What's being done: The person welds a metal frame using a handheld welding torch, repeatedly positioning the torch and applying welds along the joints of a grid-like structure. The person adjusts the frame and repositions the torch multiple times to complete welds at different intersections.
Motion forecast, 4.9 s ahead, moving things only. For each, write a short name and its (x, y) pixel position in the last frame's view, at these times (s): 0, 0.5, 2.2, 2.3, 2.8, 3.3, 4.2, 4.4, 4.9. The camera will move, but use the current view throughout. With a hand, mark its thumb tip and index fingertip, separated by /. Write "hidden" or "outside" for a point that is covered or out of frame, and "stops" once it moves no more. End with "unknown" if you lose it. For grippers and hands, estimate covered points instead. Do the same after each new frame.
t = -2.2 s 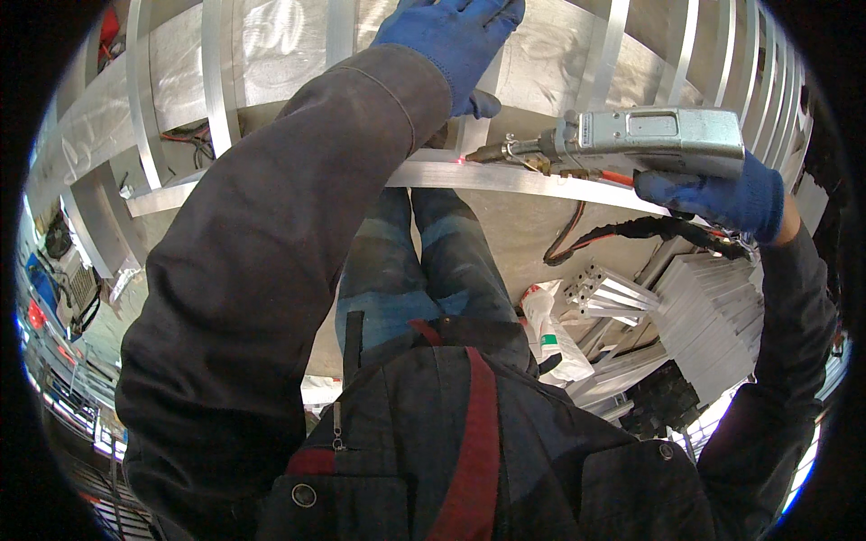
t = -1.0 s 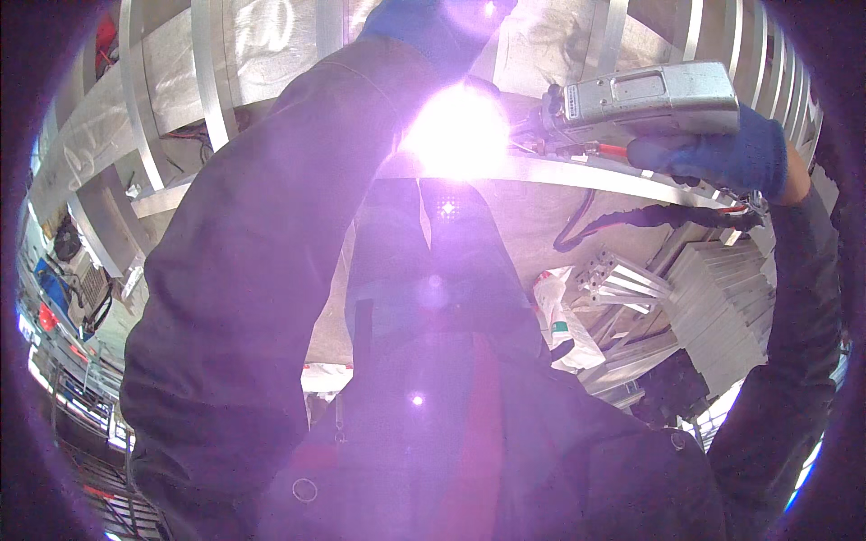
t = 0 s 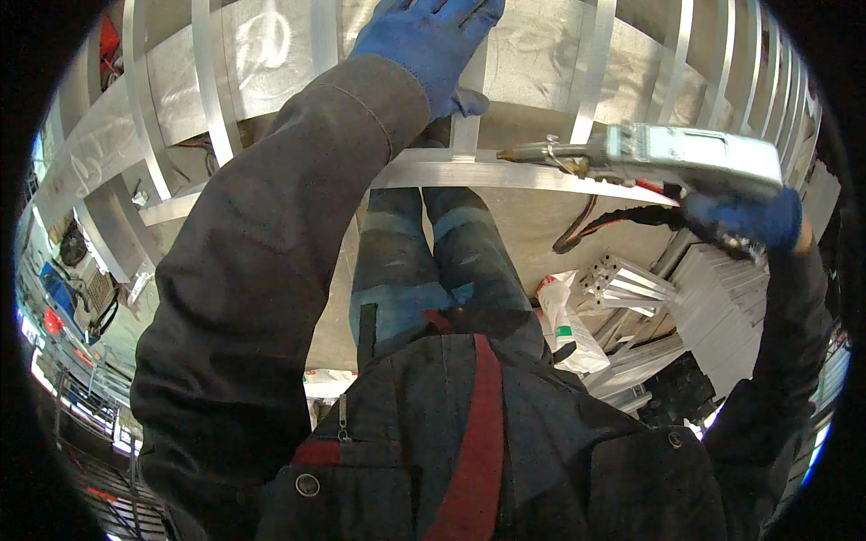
silver handheld laser welding torch: (670, 157) (690, 296) (627, 283) (625, 279) (599, 275) (616, 267) (702, 139) (624, 127) (518, 103)
left hand: (477, 97)/outside (520, 115)/(524, 74) (315, 170)/(322, 152) (308, 158)/(312, 139) (321, 136)/(313, 116) (342, 98)/outside (351, 97)/outside (351, 93)/outside (352, 88)/outside
right hand: (699, 217)/(683, 165) (687, 310)/(661, 285) (577, 348)/(576, 296) (575, 347)/(574, 297) (559, 348)/(559, 304) (584, 336)/(581, 294) (712, 266)/(695, 219) (693, 233)/(672, 193) (578, 170)/(572, 116)

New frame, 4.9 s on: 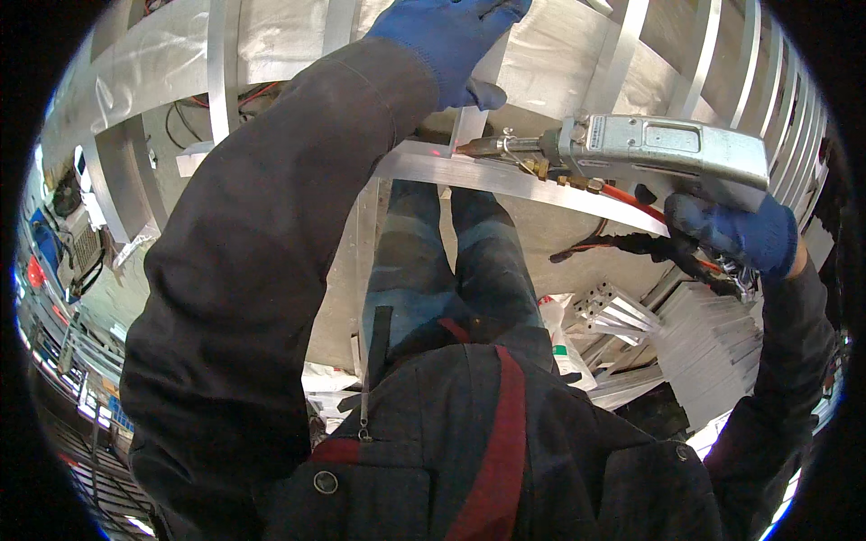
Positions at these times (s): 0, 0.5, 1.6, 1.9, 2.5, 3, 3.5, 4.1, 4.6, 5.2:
silver handheld laser welding torch: (643, 151) (627, 145) (627, 133) (632, 137) (649, 157) (657, 269) (609, 290) (586, 296) stops
right hand: (685, 218)/(675, 171) (666, 208)/(657, 153) (650, 185)/(635, 157) (653, 184)/(640, 155) (689, 221)/(682, 171) (683, 313)/(654, 293) (615, 343)/(598, 298) (600, 331)/(575, 303) (583, 356)/(573, 304) (581, 362)/(571, 301)

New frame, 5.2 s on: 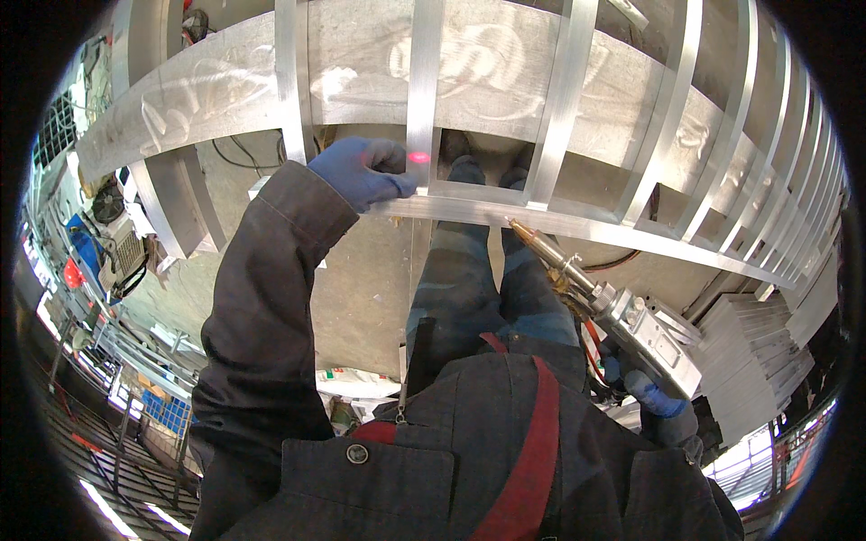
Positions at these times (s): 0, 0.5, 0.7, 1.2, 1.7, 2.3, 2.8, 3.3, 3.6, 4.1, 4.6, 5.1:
silver handheld laser welding torch: (633, 325) (638, 325) (643, 326) (640, 324) (640, 322) (643, 324) (647, 325) (763, 287) (769, 232) (644, 167) (591, 142) (583, 133)
left hand: (411, 189)/(406, 179) (411, 185)/(413, 171) (412, 189)/(408, 180) (416, 185)/(403, 184) (418, 184)/(405, 183) (388, 140)/(380, 106) (427, 127)/(439, 20) (403, 111)/(437, 28) (397, 88)/(438, 26) (421, 112)/(443, 28) (415, 121)/(442, 30) (416, 121)/(444, 31)
right hand: (629, 386)/(622, 329) (637, 378)/(626, 326) (647, 370)/(626, 328) (636, 375)/(627, 327) (642, 359)/(626, 327) (646, 337)/(626, 323) (634, 387)/(622, 319) (754, 383)/(757, 315) (760, 345)/(764, 271) (680, 260)/(677, 198) (632, 226)/(620, 163) (621, 208)/(613, 140)

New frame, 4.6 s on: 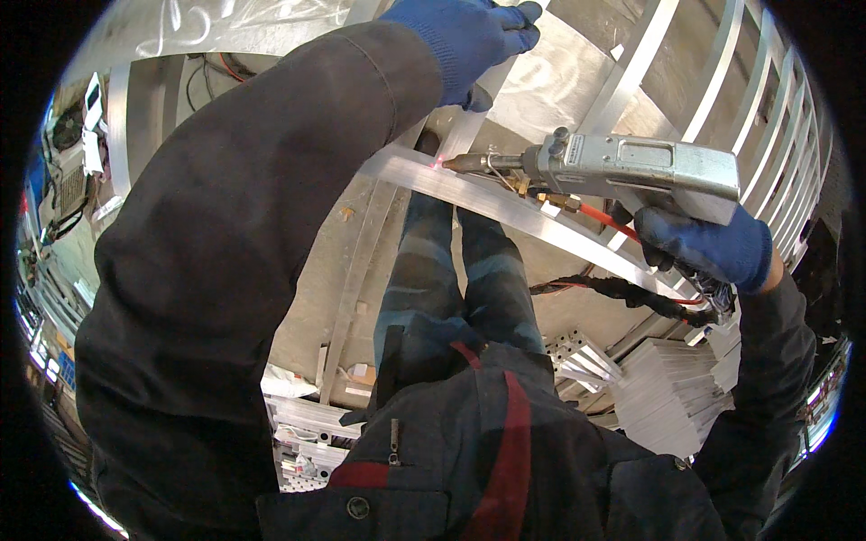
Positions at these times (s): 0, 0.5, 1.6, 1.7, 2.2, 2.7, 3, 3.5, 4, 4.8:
silver handheld laser welding torch: (622, 168) (614, 159) (614, 159) (615, 161) (621, 169) (680, 267) (652, 312) (750, 319) (744, 335) (474, 50)
left hand: (468, 102)/(531, 33) (471, 102)/(531, 34) (497, 80)/(530, 32) (502, 75)/(535, 34) (494, 65)/(515, 31) (482, 59)/(518, 11) (398, 238)/(397, 224) (467, 268)/(463, 251) (444, 201)/(447, 182) (452, 192)/(455, 181)
right hand: (649, 241)/(636, 191) (640, 225)/(631, 172) (624, 218)/(612, 185) (624, 218)/(613, 186) (642, 233)/(627, 193) (695, 335)/(666, 294) (642, 390)/(639, 326) (721, 397)/(727, 345) (705, 455)/(701, 360) (509, 104)/(491, 105)

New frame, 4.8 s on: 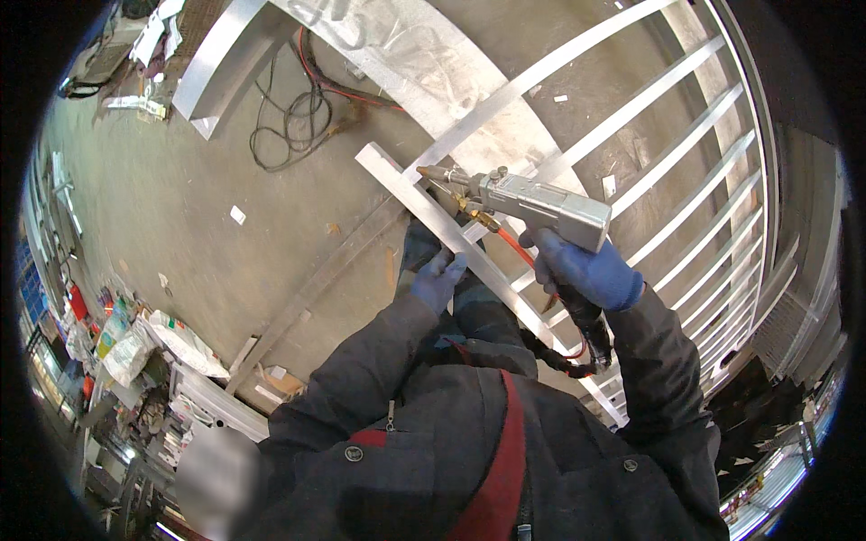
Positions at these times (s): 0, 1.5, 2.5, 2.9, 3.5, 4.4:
silver handheld laser welding torch: (534, 206) (520, 195) (530, 209) (593, 261) (603, 448) outside
left hand: (460, 255)/(461, 248) (465, 260)/(468, 245) (465, 261)/(464, 255) (462, 259)/(463, 251) (417, 291)/(418, 276) (498, 464)/(500, 452)
right hand: (539, 239)/(526, 230) (517, 227)/(511, 223) (530, 246)/(525, 235) (593, 298)/(576, 291) (568, 478)/(592, 443) outside

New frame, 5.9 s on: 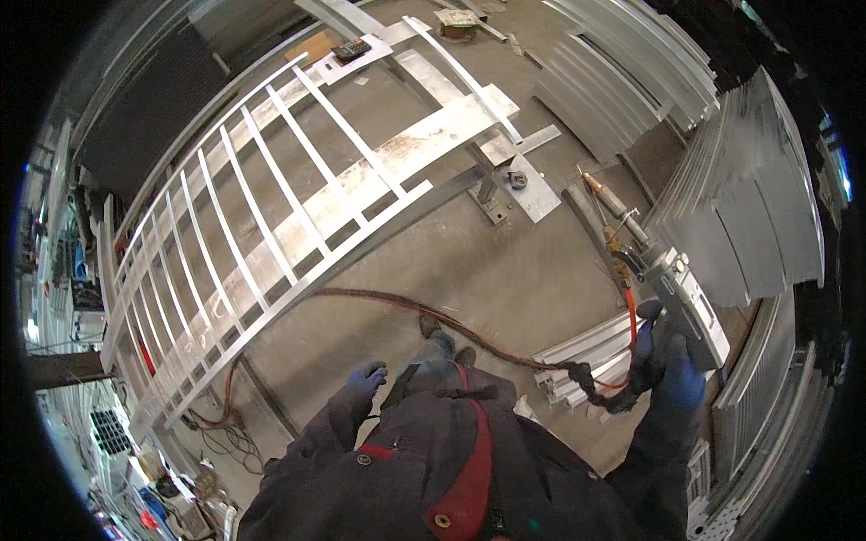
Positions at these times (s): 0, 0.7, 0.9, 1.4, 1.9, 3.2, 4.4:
silver handheld laser welding torch: (677, 287) (575, 112) (543, 107) (503, 88) (499, 48) (411, 135) (409, 138)
left hand: (384, 370)/(384, 365) (382, 324)/(383, 320) (401, 318)/(400, 316) (427, 319)/(425, 319) (413, 270)/(413, 272) (394, 223)/(400, 227) (396, 222)/(400, 226)
right hand: (681, 335)/(658, 311) (592, 133)/(580, 139) (558, 123)/(546, 123) (522, 105)/(501, 106) (515, 58)/(513, 63) (419, 131)/(418, 140) (420, 135)/(417, 144)

